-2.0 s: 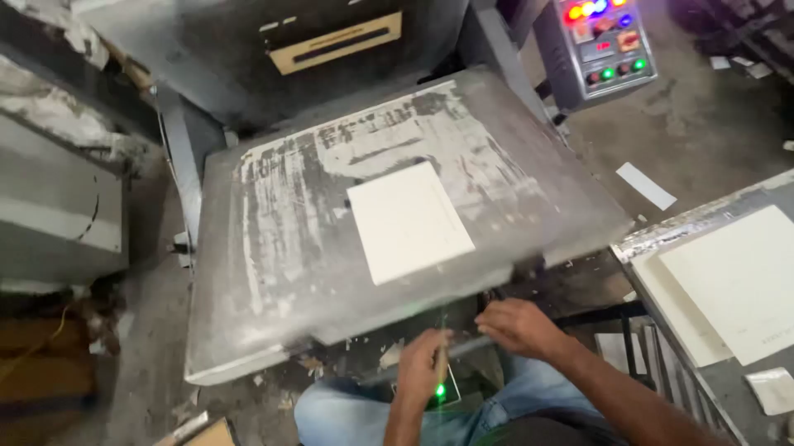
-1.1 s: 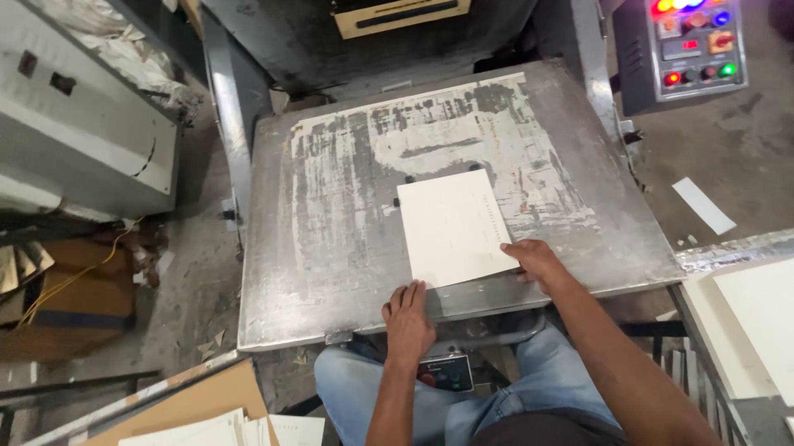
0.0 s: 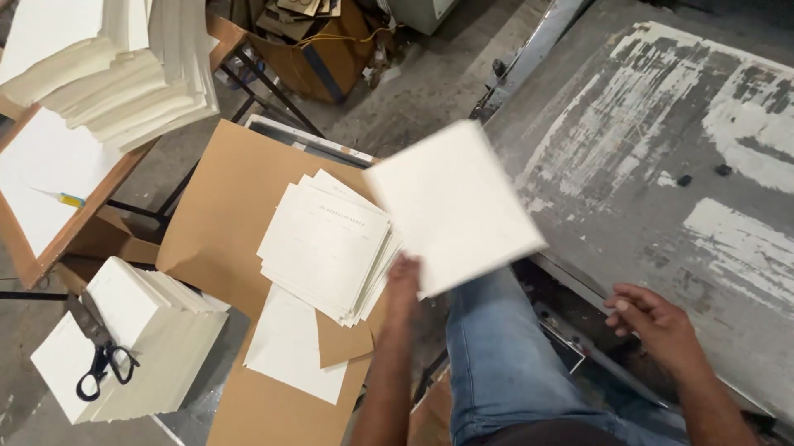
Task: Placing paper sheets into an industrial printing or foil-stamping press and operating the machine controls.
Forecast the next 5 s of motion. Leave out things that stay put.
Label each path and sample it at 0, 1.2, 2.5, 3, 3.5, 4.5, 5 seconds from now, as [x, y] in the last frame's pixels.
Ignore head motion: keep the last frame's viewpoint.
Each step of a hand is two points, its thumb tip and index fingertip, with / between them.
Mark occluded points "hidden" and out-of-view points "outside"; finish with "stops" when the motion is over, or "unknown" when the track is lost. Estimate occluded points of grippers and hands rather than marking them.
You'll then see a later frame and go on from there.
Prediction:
cream printed paper sheet: [454, 206] hidden hidden [505, 230] stops
cream printed paper sheet: hidden outside outside outside [721, 327] [727, 307] [732, 307]
right hand: [626, 306]/[619, 291] outside outside outside [748, 425]/[740, 419] [790, 369]/outside outside

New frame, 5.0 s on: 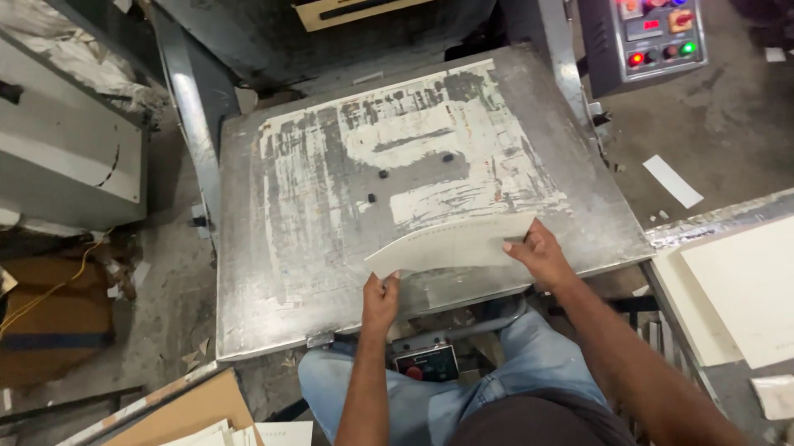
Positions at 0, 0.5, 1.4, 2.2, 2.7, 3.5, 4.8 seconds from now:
cream printed paper sheet: [452, 244] [446, 241] [443, 226] [437, 220] [424, 218] [435, 196] hidden
left hand: [397, 272]/[397, 262] [395, 274]/[394, 264] [419, 281]/[407, 267] [405, 276]/[395, 255] [382, 276]/[366, 260] [445, 359]/[440, 349] [478, 376]/[472, 358]
right hand: [506, 245]/[505, 219] [519, 225]/[512, 210] [504, 255]/[500, 250] [485, 269]/[484, 242] [478, 259]/[483, 234] [483, 245]/[492, 219] unknown

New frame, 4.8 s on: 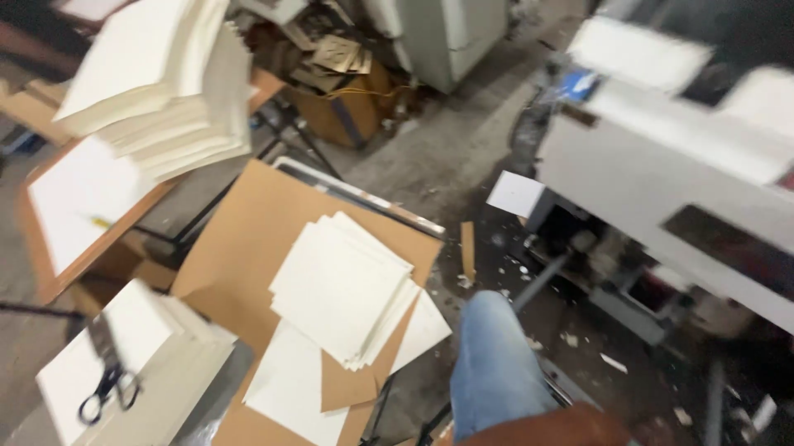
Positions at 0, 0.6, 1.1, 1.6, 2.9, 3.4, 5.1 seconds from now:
cream printed paper sheet: hidden hidden hidden outside [751, 319] [696, 317] hidden
left hand: outside/[617, 445] [586, 405]/[588, 384] [593, 395]/[602, 379] [630, 390]/[651, 372] [624, 341]/[650, 305] [603, 324]/[605, 305] unknown

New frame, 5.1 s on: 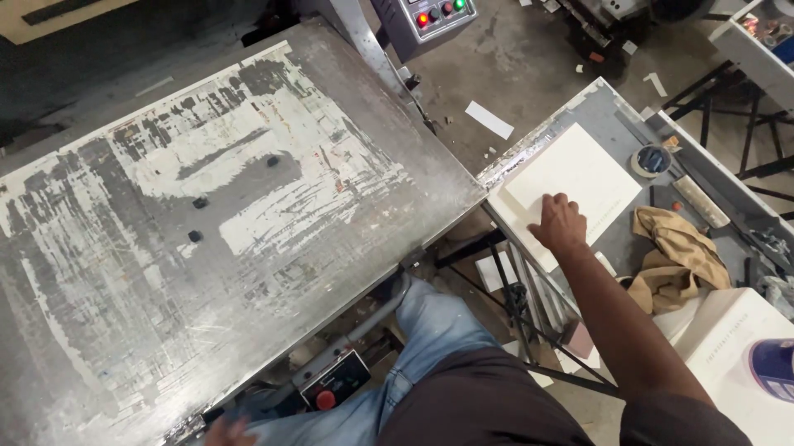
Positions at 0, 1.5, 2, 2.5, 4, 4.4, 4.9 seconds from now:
cream printed paper sheet: [571, 188] [391, 160] [314, 281] [323, 293] [309, 277] [303, 280] [316, 238]
right hand: [529, 228]/[547, 199] [412, 221]/[408, 217] [366, 334]/[362, 317] [368, 288]/[362, 275] [375, 237]/[363, 222] [373, 224]/[359, 213] [396, 210]/[391, 205]

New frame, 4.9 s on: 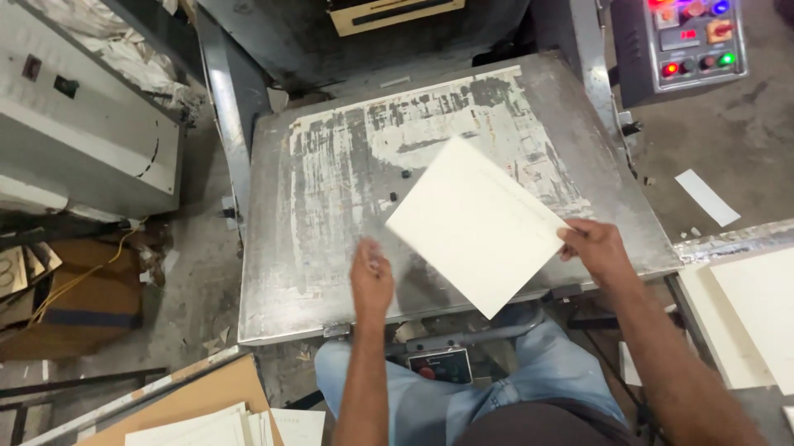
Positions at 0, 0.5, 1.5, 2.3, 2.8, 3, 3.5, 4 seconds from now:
cream printed paper sheet: [478, 225] [465, 227] [455, 228] [440, 215] [443, 220] [429, 192] hidden hidden
cream printed paper sheet: [759, 316] [759, 316] [759, 316] [759, 316] [759, 316] [759, 316] [759, 316] outside
left hand: [389, 265]/[388, 248] [441, 282]/[431, 268] [424, 292]/[414, 268] [456, 369]/[453, 363] [457, 374]/[451, 363] [457, 363]/[455, 351] [435, 359]/[445, 344] [443, 345]/[450, 333]
right hand: [559, 234]/[555, 228] [526, 255]/[522, 253] [508, 274]/[510, 247] [499, 268]/[502, 235] [489, 270]/[504, 241] [467, 237]/[485, 213] [517, 241]/[523, 229] [723, 357]/[771, 336]

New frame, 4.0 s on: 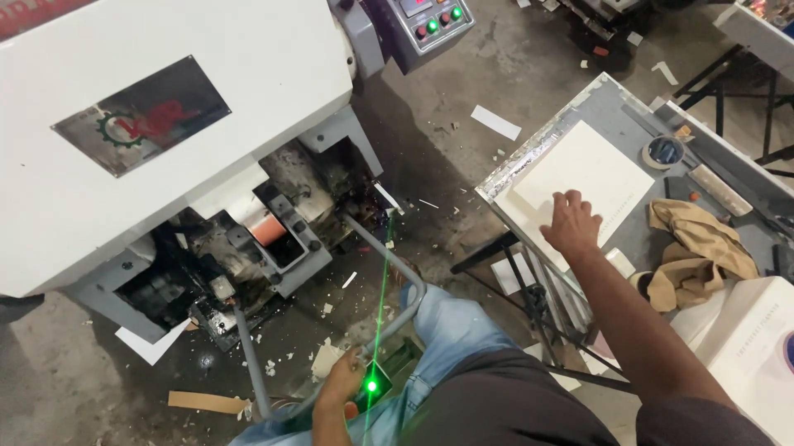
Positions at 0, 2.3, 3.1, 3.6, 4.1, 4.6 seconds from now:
cream printed paper sheet: hidden [244, 285] outside outside stops
cream printed paper sheet: [583, 186] hidden [307, 245] [275, 254] stops
left hand: [360, 363]/[360, 347] [262, 315]/[278, 316] outside unknown

